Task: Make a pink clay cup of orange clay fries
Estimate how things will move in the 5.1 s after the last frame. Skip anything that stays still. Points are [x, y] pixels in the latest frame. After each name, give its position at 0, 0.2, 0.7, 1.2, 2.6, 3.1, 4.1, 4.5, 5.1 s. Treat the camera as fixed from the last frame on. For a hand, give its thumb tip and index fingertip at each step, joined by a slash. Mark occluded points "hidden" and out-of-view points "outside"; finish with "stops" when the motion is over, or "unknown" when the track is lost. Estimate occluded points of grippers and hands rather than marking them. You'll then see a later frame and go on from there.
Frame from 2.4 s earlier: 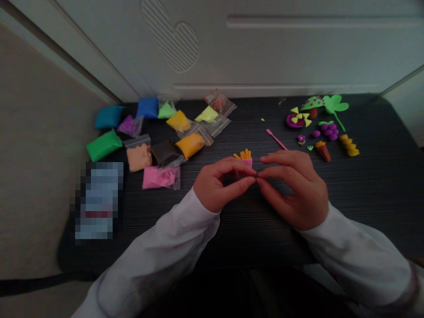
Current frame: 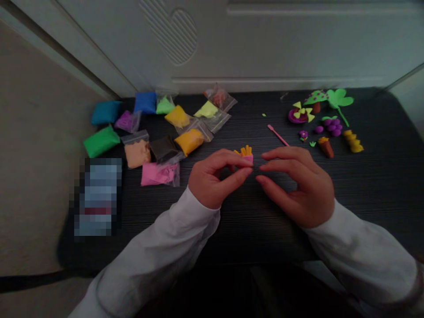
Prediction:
right hand: [263, 182]/[261, 169] [264, 180]/[261, 173] [264, 179]/[261, 173] [264, 180]/[260, 173] [263, 184]/[261, 174] [266, 180]/[262, 175] [263, 182]/[260, 178] stops

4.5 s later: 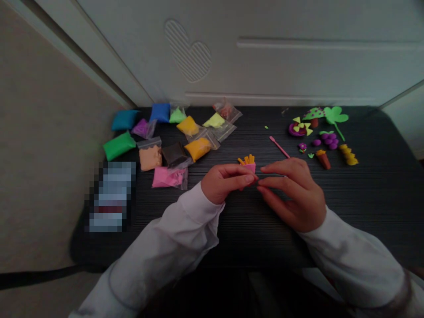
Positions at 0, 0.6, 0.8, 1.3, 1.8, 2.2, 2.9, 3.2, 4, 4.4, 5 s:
right hand: [263, 190]/[261, 186] [263, 189]/[261, 185] [264, 189]/[261, 185] [264, 187]/[262, 184] [264, 186]/[261, 183] [264, 185]/[261, 182] stops

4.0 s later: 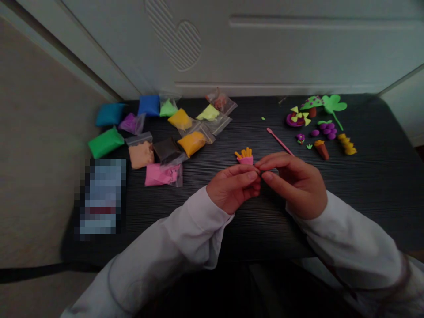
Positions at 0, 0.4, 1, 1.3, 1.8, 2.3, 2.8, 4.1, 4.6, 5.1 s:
bag of black clay: [166, 149] [166, 149] [166, 149] [166, 149] [166, 149] [166, 149] hidden [215, 181] [247, 174] [248, 192]
left hand: [257, 176]/[258, 172] [258, 177]/[258, 175] [258, 176]/[259, 173] [249, 167]/[259, 165] [216, 146]/[224, 148] [230, 151]/[238, 161] [175, 162]/[175, 160] [191, 165]/[191, 154] [260, 195]/[253, 164] [257, 214]/[258, 193]
right hand: [265, 177]/[262, 171] [265, 180]/[261, 173] [264, 179]/[260, 172] [267, 172]/[262, 164] [266, 170]/[261, 166] [252, 192]/[249, 193] [247, 191]/[244, 194] [268, 179]/[259, 160] [271, 172]/[263, 174] [270, 194]/[270, 196]

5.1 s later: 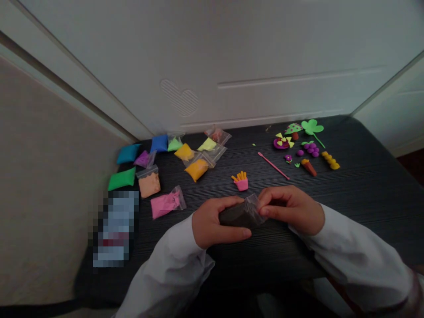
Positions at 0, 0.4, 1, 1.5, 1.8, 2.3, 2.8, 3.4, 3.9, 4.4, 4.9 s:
bag of black clay: [241, 214] [244, 185] [245, 192] [251, 202] [250, 202] [251, 204] [250, 199] [251, 201] [245, 198] [234, 191] [203, 175]
left hand: [251, 233]/[252, 214] [245, 211]/[241, 209] [244, 212]/[243, 224] [254, 217]/[249, 196] [252, 215]/[250, 190] [249, 213]/[251, 195] [245, 206]/[251, 195] [247, 208]/[251, 195] [246, 208]/[248, 190] [239, 199]/[236, 180] [210, 175]/[200, 164]
right hand: [260, 213]/[261, 215] [256, 206]/[256, 208] [257, 215]/[254, 216] [264, 201]/[266, 205] [263, 203]/[265, 204] [269, 211]/[259, 209] [257, 206]/[254, 196] [261, 202]/[260, 200] [265, 205]/[257, 191] [290, 182]/[285, 182] [247, 212]/[239, 206]

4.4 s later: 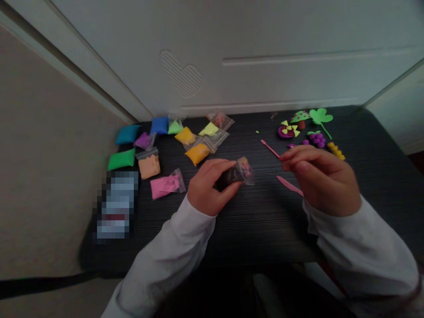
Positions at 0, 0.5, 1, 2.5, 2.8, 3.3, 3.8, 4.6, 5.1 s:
bag of black clay: [234, 175] [203, 156] [202, 161] [235, 184] [236, 185] [234, 182] [234, 184] [237, 183] [242, 180]
left hand: [239, 184]/[237, 164] [210, 157]/[201, 146] [208, 158]/[202, 150] [248, 198]/[247, 174] [248, 197]/[247, 173] [248, 196]/[244, 172] [248, 198]/[246, 175] [245, 198]/[248, 171] [245, 192]/[249, 173]
right hand: [293, 167]/[288, 166] [245, 198]/[238, 192] [250, 203]/[241, 188] [256, 200]/[244, 183] [256, 197]/[244, 183] [254, 195]/[242, 184] [253, 198]/[240, 184] [258, 196]/[253, 191] [262, 190]/[259, 183]

